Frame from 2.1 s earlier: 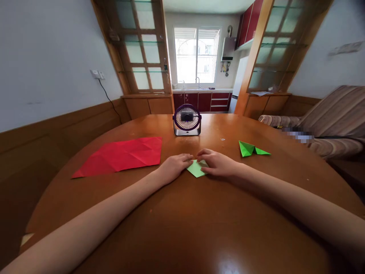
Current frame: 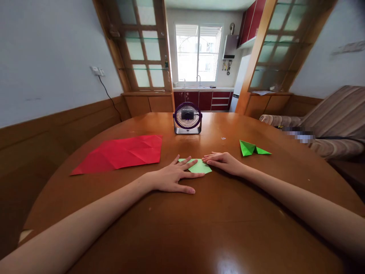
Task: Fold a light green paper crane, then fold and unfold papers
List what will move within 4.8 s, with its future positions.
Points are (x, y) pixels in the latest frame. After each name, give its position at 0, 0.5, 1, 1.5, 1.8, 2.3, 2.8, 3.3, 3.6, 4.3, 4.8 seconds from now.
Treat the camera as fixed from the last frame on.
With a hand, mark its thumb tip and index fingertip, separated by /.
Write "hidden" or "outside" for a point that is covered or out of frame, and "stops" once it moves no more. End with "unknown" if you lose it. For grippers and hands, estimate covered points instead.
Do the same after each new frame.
light green origami paper: (198, 167) (197, 166) (196, 166) (198, 168) (197, 161) (199, 165) (197, 170) (196, 169) (195, 169) (197, 168) (195, 174)
left hand: (194, 194)/(204, 176) (183, 174)/(191, 169) (178, 158)/(180, 155) (188, 172)/(194, 165) (187, 160)/(191, 160) (192, 162)/(196, 157) (193, 169)/(195, 167) (186, 173)/(194, 167) (186, 172)/(195, 167) (195, 163)/(201, 161) (188, 171)/(197, 168)
right hand: (209, 163)/(202, 164) (207, 173)/(202, 164) (206, 178)/(202, 165) (207, 166)/(202, 168) (206, 165)/(202, 163) (206, 161)/(205, 154) (202, 169)/(193, 165) (202, 174)/(194, 163) (204, 174)/(196, 170) (207, 179)/(206, 180) (207, 178)/(203, 175)

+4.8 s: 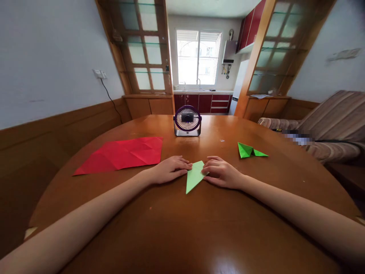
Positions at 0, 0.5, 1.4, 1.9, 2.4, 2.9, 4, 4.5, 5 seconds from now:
left hand: (188, 172)/(196, 170) (187, 179)/(189, 174) (187, 169)/(185, 159) (189, 172)/(196, 165) (192, 177)/(196, 162) (192, 177)/(196, 164) (192, 181)/(197, 165) (189, 173)/(187, 157) (189, 174)/(191, 176)
right hand: (206, 179)/(202, 176) (205, 179)/(198, 172) (199, 166)/(202, 167) (199, 169)/(202, 170) (201, 176)/(195, 174) (203, 176)/(196, 174) (205, 174)/(198, 172) (203, 172)/(200, 168) (206, 179)/(198, 174)

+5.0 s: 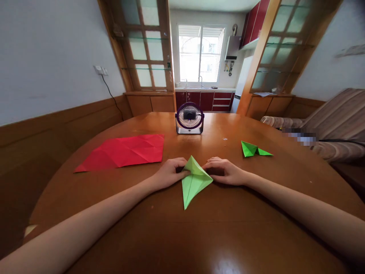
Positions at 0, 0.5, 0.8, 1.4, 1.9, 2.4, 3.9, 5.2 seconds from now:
light green origami paper: (194, 180) (192, 174) (193, 177) (193, 177) (200, 169) (204, 159) (194, 162) (198, 171)
left hand: (191, 173)/(194, 174) (192, 166)/(194, 157) (194, 172)/(196, 170) (192, 171)/(194, 174) (200, 181)/(207, 161) (205, 167)/(202, 149) (189, 166)/(197, 157) (205, 172)/(204, 169)
right hand: (210, 178)/(201, 173) (199, 176)/(205, 173) (202, 179)/(204, 173) (205, 167)/(203, 165) (207, 160)/(208, 159) (208, 156)/(209, 155) (206, 165)/(207, 161) (209, 155)/(207, 160)

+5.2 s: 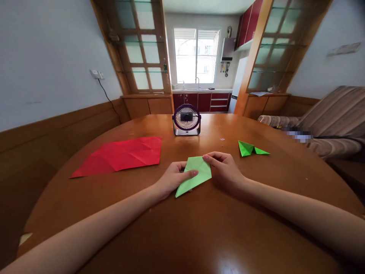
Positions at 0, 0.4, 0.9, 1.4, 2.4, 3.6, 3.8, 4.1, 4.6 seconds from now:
light green origami paper: (195, 173) (201, 166) (198, 172) (196, 176) (196, 176) (198, 173) stops
left hand: (201, 173)/(201, 170) (199, 172)/(198, 173) (193, 174)/(196, 174) (191, 187)/(192, 180) (194, 180)/(199, 180) (194, 180)/(198, 180) (195, 176)/(198, 179) (198, 178)/(207, 172) (187, 189)/(200, 186)
right hand: (205, 156)/(204, 162) (208, 153)/(208, 155) (202, 166)/(202, 165) (203, 173)/(191, 169) (202, 177)/(192, 163) (205, 170)/(195, 160) (205, 170)/(195, 159) (205, 169)/(198, 153) (205, 171)/(195, 159)

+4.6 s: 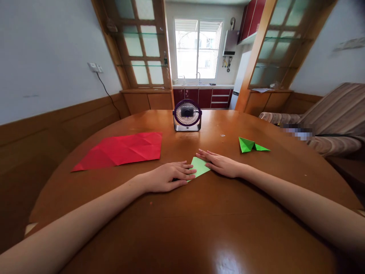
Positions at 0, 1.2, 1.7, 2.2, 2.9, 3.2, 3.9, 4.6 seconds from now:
light green origami paper: (199, 167) (194, 176) (195, 178) (195, 176) (194, 173) (194, 175) (194, 175) (193, 169)
left hand: (187, 183)/(199, 181) (186, 181)/(194, 173) (185, 181)/(189, 174) (186, 170)/(188, 170) (184, 167)/(186, 160) (188, 173)/(198, 167) (184, 184)/(195, 170) (188, 181)/(189, 173)
right hand: (205, 166)/(195, 155) (205, 174)/(198, 171) (205, 170)/(201, 171) (204, 166)/(203, 170) (201, 166)/(204, 168) (201, 168)/(200, 170) (207, 173)/(202, 173) (204, 181)/(200, 178)

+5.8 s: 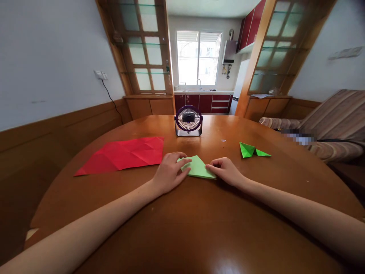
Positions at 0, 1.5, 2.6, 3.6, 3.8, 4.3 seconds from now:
light green origami paper: (198, 168) (197, 176) (197, 181) stops
left hand: (189, 168)/(192, 162) (189, 175)/(187, 178) (191, 169)/(193, 159) stops
right hand: (206, 166)/(215, 175) (207, 172)/(208, 175) (203, 177)/(194, 172) stops

